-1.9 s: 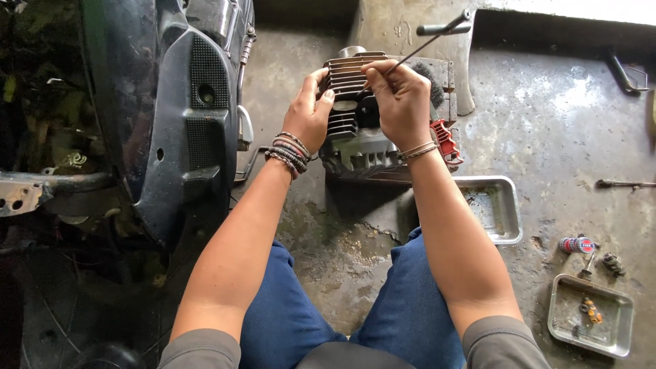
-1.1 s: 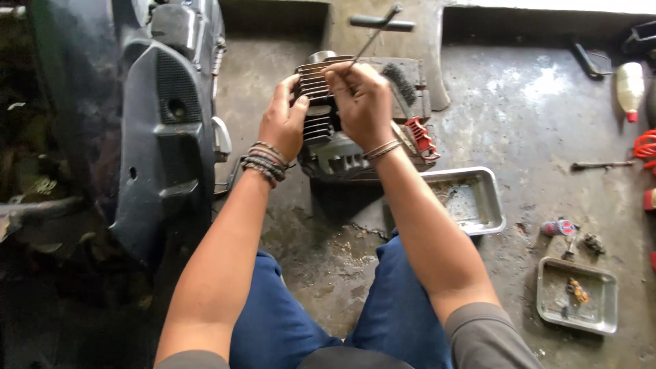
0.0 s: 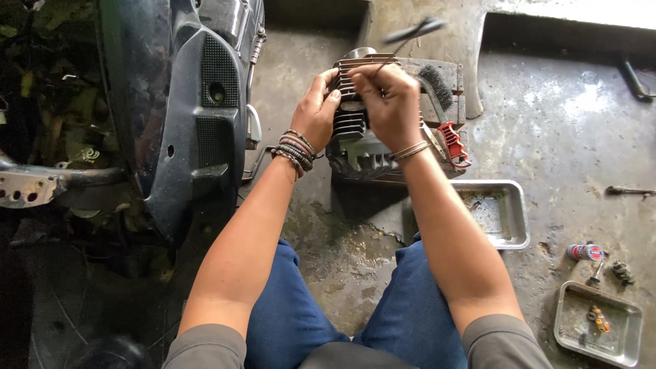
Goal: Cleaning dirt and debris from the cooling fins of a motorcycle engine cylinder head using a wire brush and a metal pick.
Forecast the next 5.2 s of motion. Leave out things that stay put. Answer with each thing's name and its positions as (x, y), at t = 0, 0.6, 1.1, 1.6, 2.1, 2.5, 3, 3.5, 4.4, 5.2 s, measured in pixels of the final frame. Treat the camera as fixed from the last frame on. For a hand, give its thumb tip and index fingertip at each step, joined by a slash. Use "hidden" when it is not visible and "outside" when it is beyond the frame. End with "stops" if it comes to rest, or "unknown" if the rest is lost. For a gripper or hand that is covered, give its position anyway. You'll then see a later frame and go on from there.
T-handle metal pick: (397, 52) (409, 45) (404, 43) (436, 58) (443, 89) (473, 148) (497, 192) (511, 221) (522, 160) (469, 63)
finned engine cylinder head: (367, 115) (368, 115) (369, 114) (372, 116) (372, 118) (369, 117) (390, 136) (455, 134) stops
left hand: (334, 97)/(336, 73) (333, 95)/(338, 72) (334, 96)/(337, 72) (338, 97)/(338, 74) (344, 98)/(338, 69) (339, 102)/(331, 57) (389, 145)/(401, 116) (491, 235)/(501, 219) (478, 195)/(479, 193) (414, 85)/(425, 52)
right hand: (354, 81)/(352, 75) (364, 73)/(362, 70) (367, 71)/(364, 70) (374, 80)/(373, 73) (387, 99)/(381, 91) (390, 108)/(374, 100) (509, 180)/(505, 170) (513, 231)/(520, 225) (498, 186)/(495, 192) (513, 98)/(491, 85)

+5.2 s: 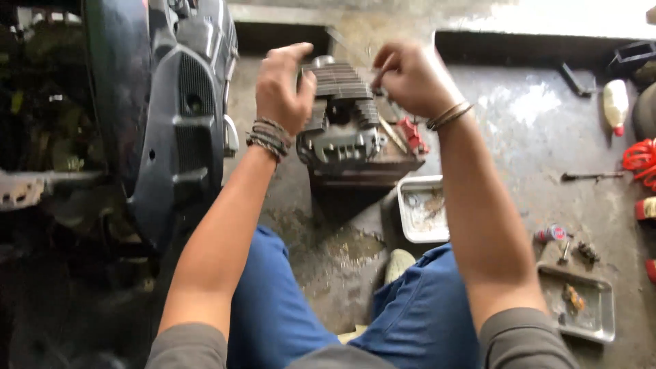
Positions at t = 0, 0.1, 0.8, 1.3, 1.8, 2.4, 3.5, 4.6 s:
T-handle metal pick: (352, 54) (343, 69) (355, 59) (397, 80) (383, 83) (383, 73) (383, 73) (377, 73)
left hand: (308, 76)/(309, 47) (324, 93)/(334, 57) (330, 102)/(323, 106) (318, 107)/(320, 94) (320, 115)/(323, 93) (319, 113)/(322, 93) (320, 113)/(323, 91) (315, 110)/(325, 90)
right hand: (393, 80)/(374, 71) (371, 104)/(354, 102) (320, 106)/(316, 90) (364, 90)/(360, 94) (356, 94)/(353, 98) (356, 89)/(356, 88) (358, 88)/(357, 87) (351, 89)/(350, 90)

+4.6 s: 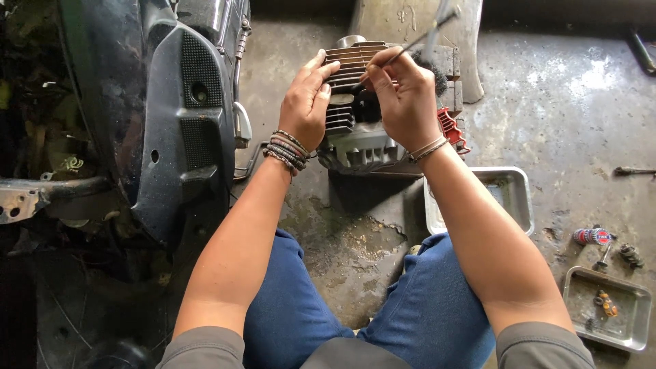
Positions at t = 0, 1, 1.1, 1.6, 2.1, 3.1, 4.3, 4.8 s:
T-handle metal pick: (407, 48) (391, 56) (395, 55) (381, 57) (396, 55) (396, 50) (399, 53) (408, 48)
right hand: (371, 68)/(370, 69) (356, 74)/(353, 73) (354, 76)/(354, 75) (353, 78)/(349, 78) (358, 77)/(358, 74) (365, 73)/(362, 75) (364, 74)/(362, 72) (367, 71)/(366, 68)

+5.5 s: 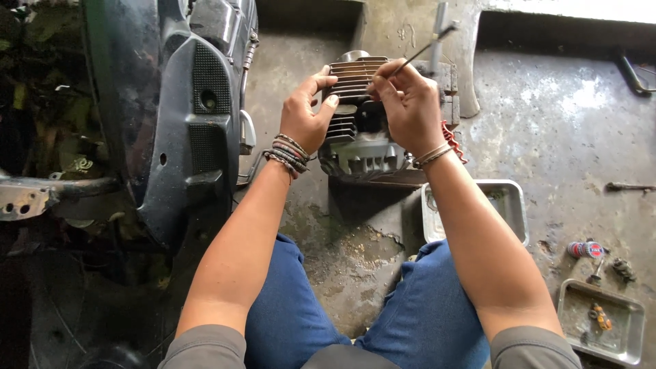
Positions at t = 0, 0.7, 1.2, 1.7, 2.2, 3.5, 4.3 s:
T-handle metal pick: (411, 60) (406, 60) (405, 51) (408, 44) (404, 46) (399, 49) (410, 46)
right hand: (377, 80)/(376, 81) (375, 81)/(372, 82) (375, 75)/(372, 76) (377, 69)/(372, 69) (372, 71)/(370, 71) (375, 72)/(371, 75) (385, 68)/(382, 66)

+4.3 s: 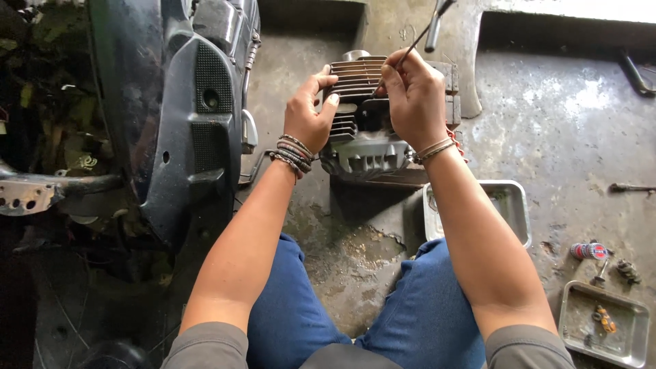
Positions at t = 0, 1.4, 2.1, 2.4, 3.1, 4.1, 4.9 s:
T-handle metal pick: (411, 49) (407, 49) (402, 52) (402, 59) (394, 62) (388, 68) (409, 49)
right hand: (386, 71)/(384, 68) (377, 72)/(375, 72) (375, 76)/(373, 75) (368, 82)/(367, 82) (364, 85)/(361, 84) (363, 89)/(359, 86) (384, 72)/(381, 73)

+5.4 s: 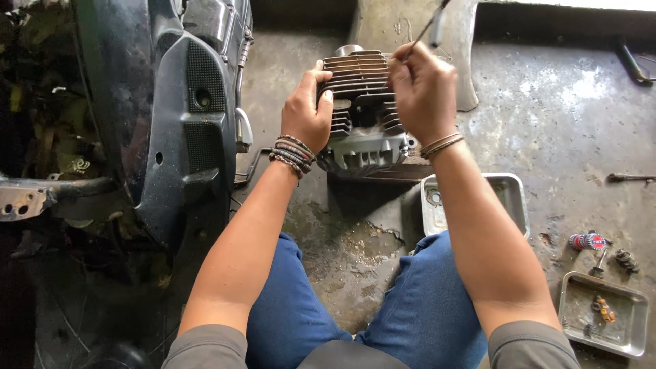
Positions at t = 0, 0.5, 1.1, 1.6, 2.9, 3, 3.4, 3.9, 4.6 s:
T-handle metal pick: (419, 39) (437, 30) (459, 59) (422, 33) (424, 30) (422, 31) (412, 27) (427, 24) (422, 38)
finned engine cylinder head: (361, 112) (363, 110) (359, 123) stops
left hand: (325, 98)/(328, 78) (326, 97)/(329, 77) (346, 95)/(329, 65) (351, 96)/(357, 60) (353, 97)/(356, 72) stops
right hand: (394, 59)/(389, 63) (411, 56)/(406, 58) (438, 58)/(428, 57) (391, 52)/(386, 55) (391, 50)/(387, 53) (401, 49)/(396, 54) (383, 52)/(379, 53) (404, 44)/(396, 49) (390, 53)/(384, 55)

